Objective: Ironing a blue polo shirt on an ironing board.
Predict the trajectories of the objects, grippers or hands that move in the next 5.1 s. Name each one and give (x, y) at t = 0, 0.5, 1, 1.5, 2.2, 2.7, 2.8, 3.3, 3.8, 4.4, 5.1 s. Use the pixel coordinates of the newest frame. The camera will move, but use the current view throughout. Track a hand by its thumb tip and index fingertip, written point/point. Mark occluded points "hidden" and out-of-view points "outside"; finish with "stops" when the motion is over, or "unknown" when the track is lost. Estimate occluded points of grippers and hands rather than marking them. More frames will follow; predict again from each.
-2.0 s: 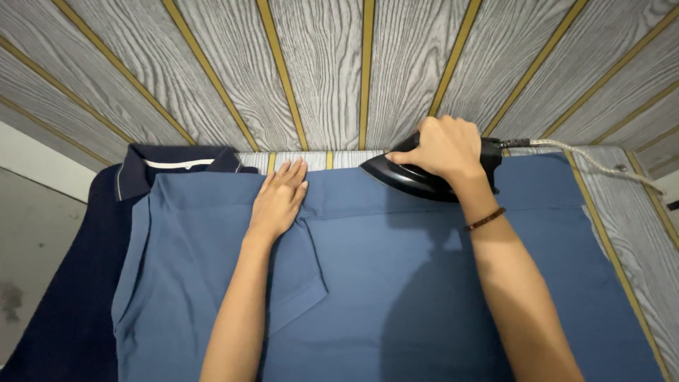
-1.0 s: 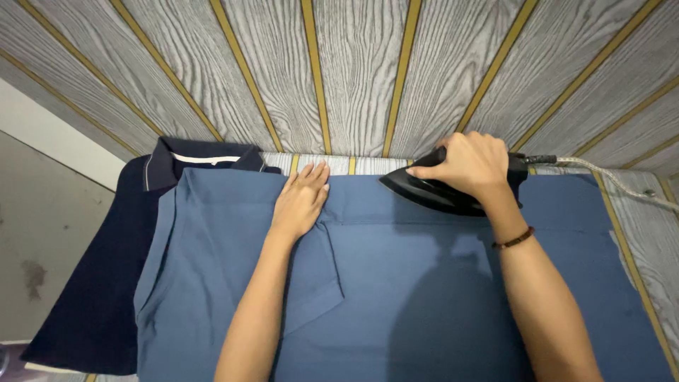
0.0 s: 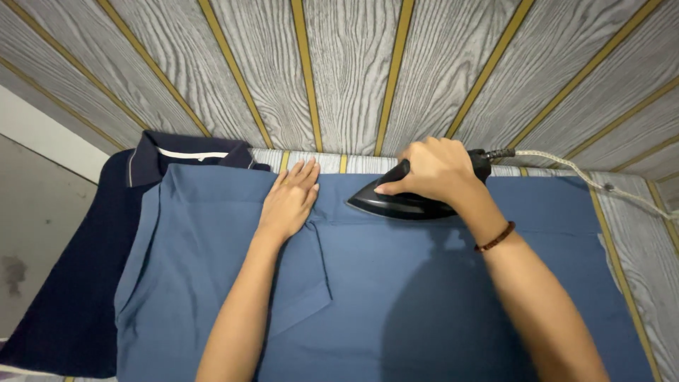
black clothes iron: (421, 191) (429, 199) (414, 201) (409, 194) (410, 181) (412, 184) (409, 181) (398, 191) (378, 179) (384, 178) (389, 185)
left hand: (317, 189)/(316, 165) (318, 189)/(317, 165) (316, 188)/(315, 165) (316, 187)/(315, 164) (306, 178)/(306, 166) (298, 174)/(286, 167) (295, 174)/(284, 169) (287, 168)/(282, 160) (280, 166)/(279, 156) stops
right hand: (380, 195)/(407, 174) (386, 204)/(416, 182) (371, 206)/(397, 173) (362, 195)/(398, 170) (363, 172)/(404, 159) (366, 174)/(407, 161) (364, 170)/(406, 157) (355, 195)/(382, 168) (333, 178)/(374, 160) (339, 171)/(380, 156) (345, 181)/(388, 163)

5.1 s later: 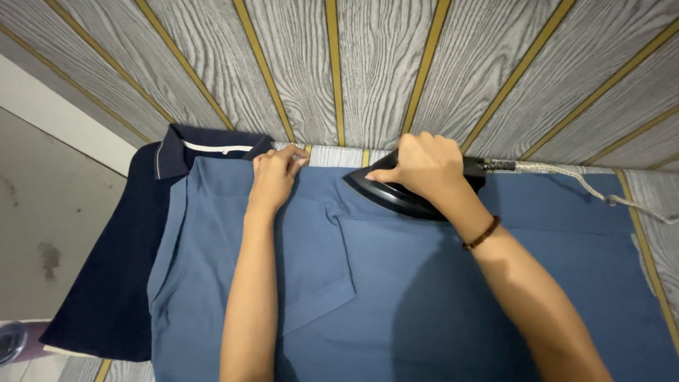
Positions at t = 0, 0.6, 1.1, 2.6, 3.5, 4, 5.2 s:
black clothes iron: (416, 186) (411, 203) (412, 206) (443, 188) (494, 194) (527, 202) (582, 211)
right hand: (371, 181)/(415, 163) (365, 208)/(395, 174) (367, 212)/(403, 184) (398, 179)/(441, 157) (446, 185)/(490, 171) (479, 188)/(521, 175) (532, 186)/(592, 189)

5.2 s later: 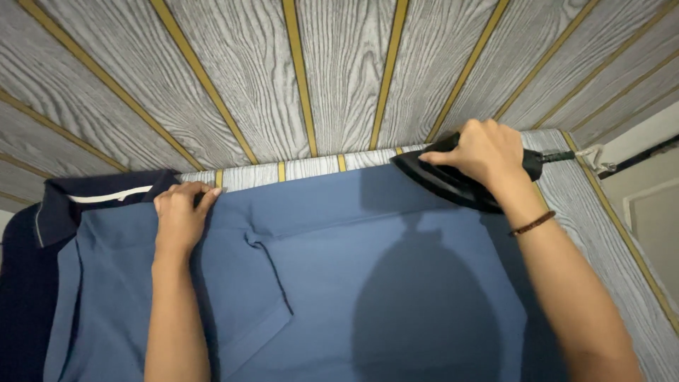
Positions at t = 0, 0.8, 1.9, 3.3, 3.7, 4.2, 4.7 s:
black clothes iron: (468, 175) (504, 175) (528, 180) (554, 184) (553, 178) (442, 188) (428, 183)
right hand: (423, 163)/(471, 154) (457, 160)/(510, 154) (481, 156)/(532, 156) (509, 158)/(564, 158) (505, 155)/(556, 150) (398, 185)/(441, 168) (384, 174)/(425, 153)

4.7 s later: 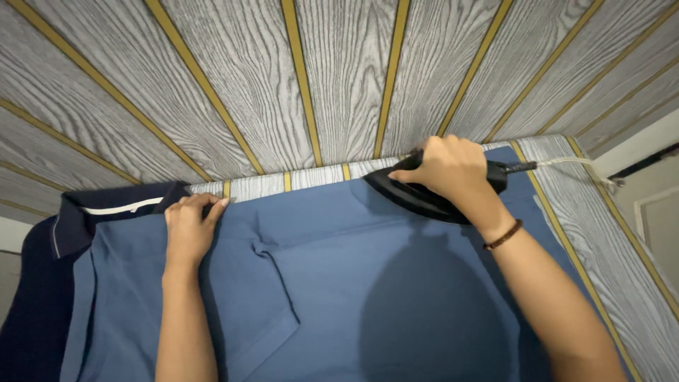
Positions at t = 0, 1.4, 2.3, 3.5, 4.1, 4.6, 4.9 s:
black clothes iron: (436, 189) (548, 192) (429, 196) (376, 186) (390, 179) (420, 176) (435, 181)
right hand: (391, 180)/(432, 159) (506, 162)/(556, 166) (383, 188)/(424, 171) (330, 182)/(369, 161) (344, 176)/(386, 157) (378, 170)/(419, 153) (391, 172)/(437, 156)

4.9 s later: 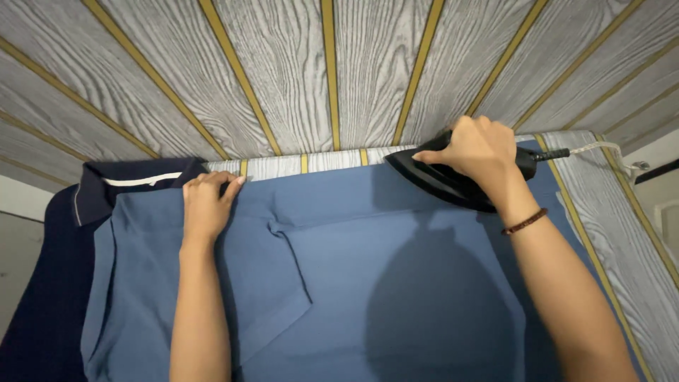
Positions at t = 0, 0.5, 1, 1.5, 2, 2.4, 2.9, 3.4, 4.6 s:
black clothes iron: (462, 173) (488, 173) (522, 178) (553, 183) (585, 186) (558, 173) (398, 184) (329, 188) (322, 190)
left hand: (243, 179)/(234, 182) (244, 180)/(236, 181) (243, 179)/(234, 181) (243, 179)/(234, 180) (244, 177)/(236, 179) (245, 179)/(236, 180) (246, 183)/(239, 185) (226, 181)/(221, 179) (178, 186)/(169, 189)
right hand: (416, 161)/(465, 147) (442, 155)/(493, 143) (475, 154)/(528, 146) (508, 157)/(561, 158) (538, 156)/(594, 161) (505, 152)/(558, 151) (354, 182)/(393, 155) (281, 194)/(318, 167) (276, 191)/(314, 167)

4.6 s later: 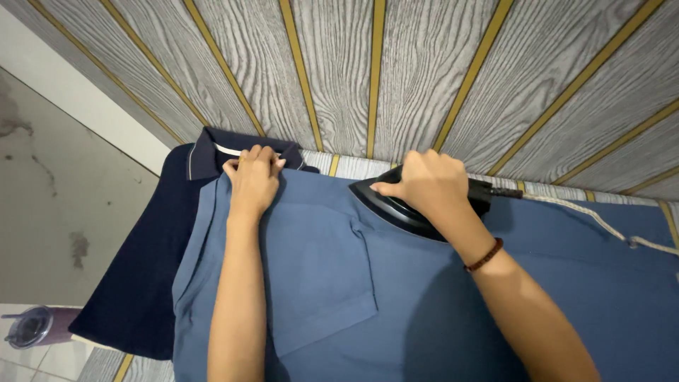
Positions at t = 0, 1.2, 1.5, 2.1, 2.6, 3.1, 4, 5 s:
black clothes iron: (420, 203) (412, 201) (419, 217) (404, 214) (400, 215) (414, 210) (442, 206) (495, 215)
left hand: (283, 162)/(275, 163) (261, 161)/(257, 159) stops
right hand: (375, 192)/(417, 178) (366, 177)/(405, 167) (373, 198)/(414, 185) (359, 190)/(394, 182) (354, 190)/(390, 184) (369, 192)/(397, 168) (396, 192)/(420, 166) (450, 197)/(479, 173)

